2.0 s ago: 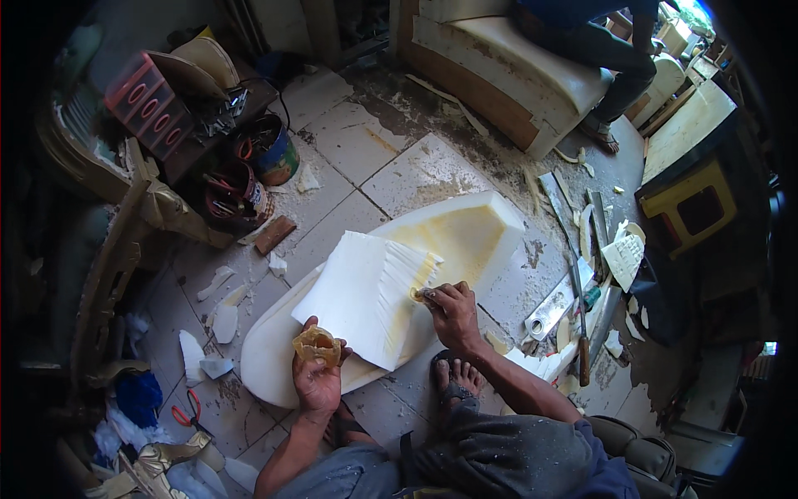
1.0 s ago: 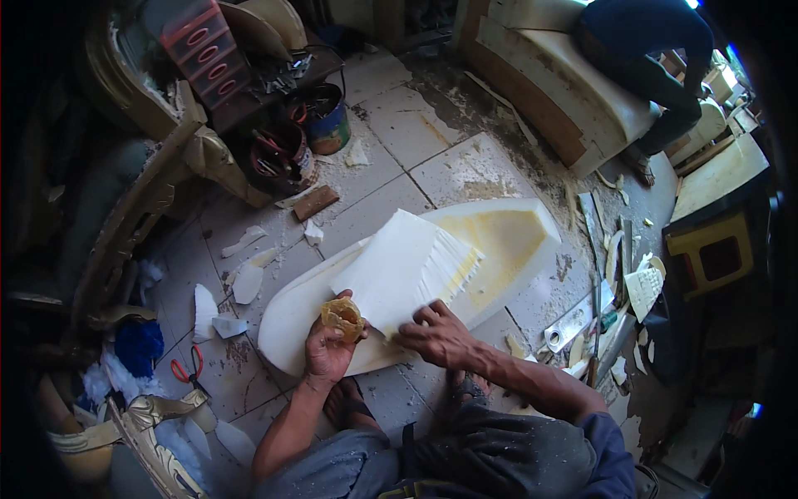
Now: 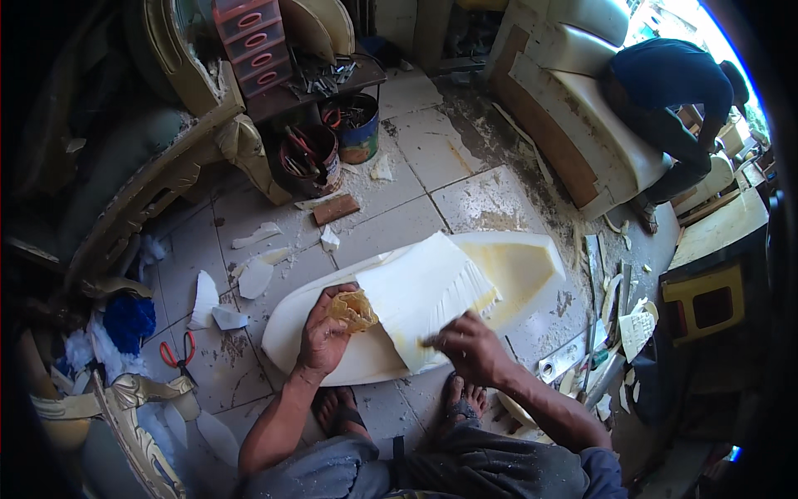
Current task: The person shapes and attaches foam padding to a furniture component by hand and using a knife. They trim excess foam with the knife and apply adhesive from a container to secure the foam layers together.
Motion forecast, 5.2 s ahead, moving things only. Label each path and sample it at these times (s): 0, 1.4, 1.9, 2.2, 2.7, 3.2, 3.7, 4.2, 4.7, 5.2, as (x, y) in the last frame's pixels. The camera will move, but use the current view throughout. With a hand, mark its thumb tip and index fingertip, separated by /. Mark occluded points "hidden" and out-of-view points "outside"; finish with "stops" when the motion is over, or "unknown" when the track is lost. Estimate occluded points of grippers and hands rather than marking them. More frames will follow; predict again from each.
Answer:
small clear cup of amber glue: (353, 311) (370, 337) (374, 341) (379, 338) (354, 335) (365, 344) (360, 350) (357, 352) (361, 352) (334, 335)
small glue-soaked foam applicator: (424, 343) (489, 289) (493, 286) (476, 288) (425, 311) (375, 348) (440, 240) (364, 297) (399, 346) (415, 343)
left hand: (340, 328)/(350, 289) (360, 348)/(372, 308) (363, 354)/(375, 312) (366, 357)/(377, 315) (343, 350)/(351, 312) (352, 325)/(363, 326) (347, 325)/(355, 301) (346, 330)/(356, 304) (348, 332)/(355, 306) (314, 315)/(332, 293)
right hand: (440, 352)/(427, 345) (500, 297)/(491, 290) (488, 299)/(485, 292) (478, 304)/(475, 296) (436, 324)/(428, 315) (386, 361)/(379, 357) (445, 247)/(444, 244) (374, 305)/(369, 299) (414, 350)/(404, 343) (433, 355)/(422, 343)

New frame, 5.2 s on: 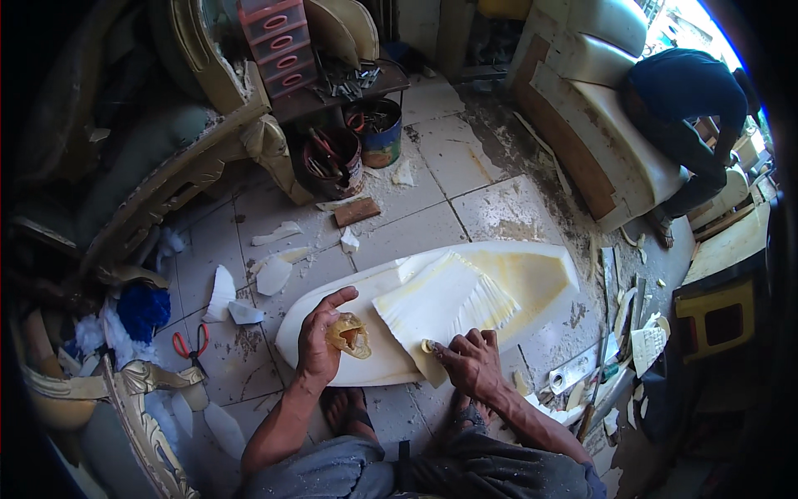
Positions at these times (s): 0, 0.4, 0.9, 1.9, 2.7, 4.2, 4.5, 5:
small clear cup of amber glue: (349, 334) (353, 326) (378, 330) (357, 335) (373, 336) (426, 355) (423, 338) (422, 340)
thin white foam sheet: (441, 309) (441, 309) (421, 361) (423, 334) (435, 335) (431, 315) stops
small glue-soaked foam applicator: (428, 347) (423, 349) (390, 337) (463, 266) (494, 292) (461, 266) (486, 354) (486, 317)
left hand: (331, 314)/(349, 293) (335, 304)/(354, 290) (368, 310)/(384, 299) (345, 312)/(362, 298) (368, 313)/(384, 302) (431, 324)/(440, 316) (426, 312)/(437, 307) (424, 310)/(433, 307)
right hand: (445, 359)/(435, 347) (436, 364)/(429, 354) (393, 352)/(386, 343) (472, 283)/(469, 272) (501, 306)/(500, 298) (469, 277)/(465, 277) (497, 353)/(495, 348) (492, 328)/(499, 325)

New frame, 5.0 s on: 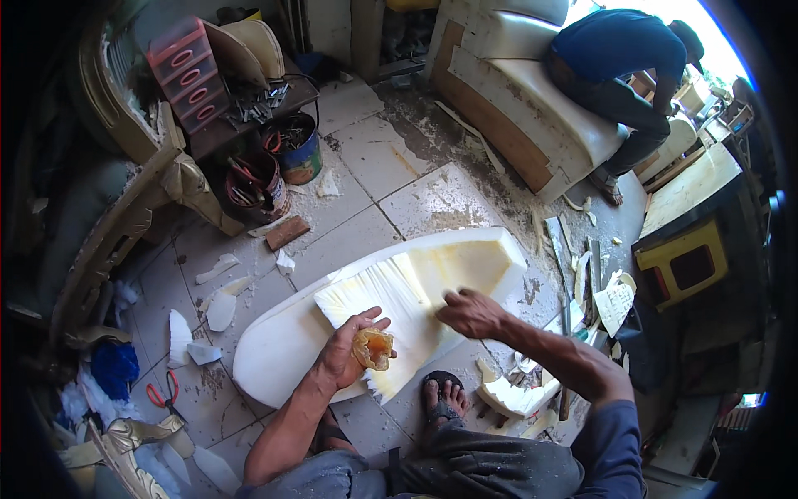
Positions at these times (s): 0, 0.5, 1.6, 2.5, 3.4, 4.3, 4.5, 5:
small clear cup of amber glue: (373, 348) (372, 346) (327, 347) (333, 353) (317, 324) (320, 350) (320, 358) (316, 341)
thin white foam sheet: (380, 314) (382, 314) (380, 322) (383, 318) (366, 306) (372, 309) (378, 306) (381, 316)
small glue-soaked foam applicator: (435, 313) (412, 297) (394, 312) (386, 333) (332, 337) (351, 322) (352, 377) (367, 348)
left hand: (367, 320)/(380, 313) (365, 318)/(377, 310) (315, 318)/(322, 305) (314, 332)/(322, 308) (300, 307)/(311, 279) (311, 327)/(322, 305) (308, 331)/(320, 305) (304, 320)/(318, 295)
right hand: (444, 322)/(450, 318) (423, 312)/(429, 307) (405, 322)/(396, 312) (390, 317)/(383, 318) (368, 344)/(351, 331) (371, 324)/(364, 319) (364, 364)/(353, 358) (382, 356)/(373, 345)

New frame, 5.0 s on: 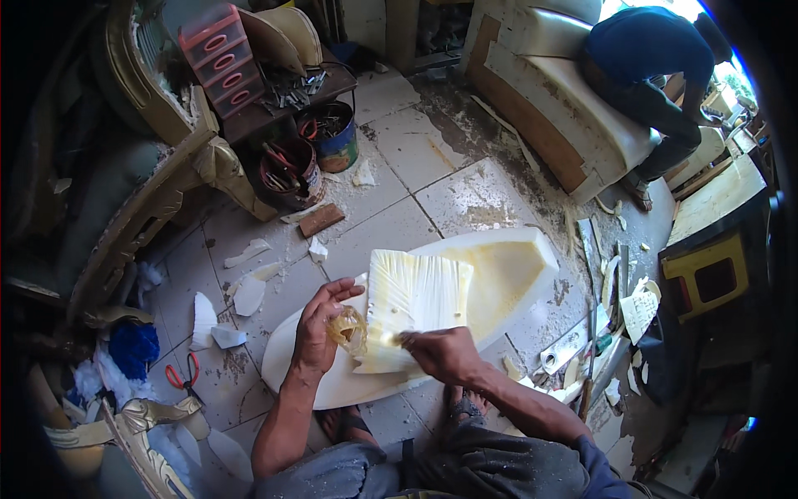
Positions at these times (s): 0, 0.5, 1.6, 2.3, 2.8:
small clear cup of amber glue: (347, 331) (372, 342) (364, 348) (346, 341) (363, 347)
small glue-soaked foam applicator: (398, 339) hidden (413, 353) (406, 370) (373, 349)
left hand: (337, 308)/(352, 284) (360, 319)/(369, 297) (361, 325)/(372, 309) (342, 317)/(353, 297) (355, 320)/(363, 310)
right hand: (412, 348)/(404, 337) (387, 362)/(383, 359) (429, 353)/(418, 346) (428, 383)/(412, 368) (390, 364)/(385, 358)

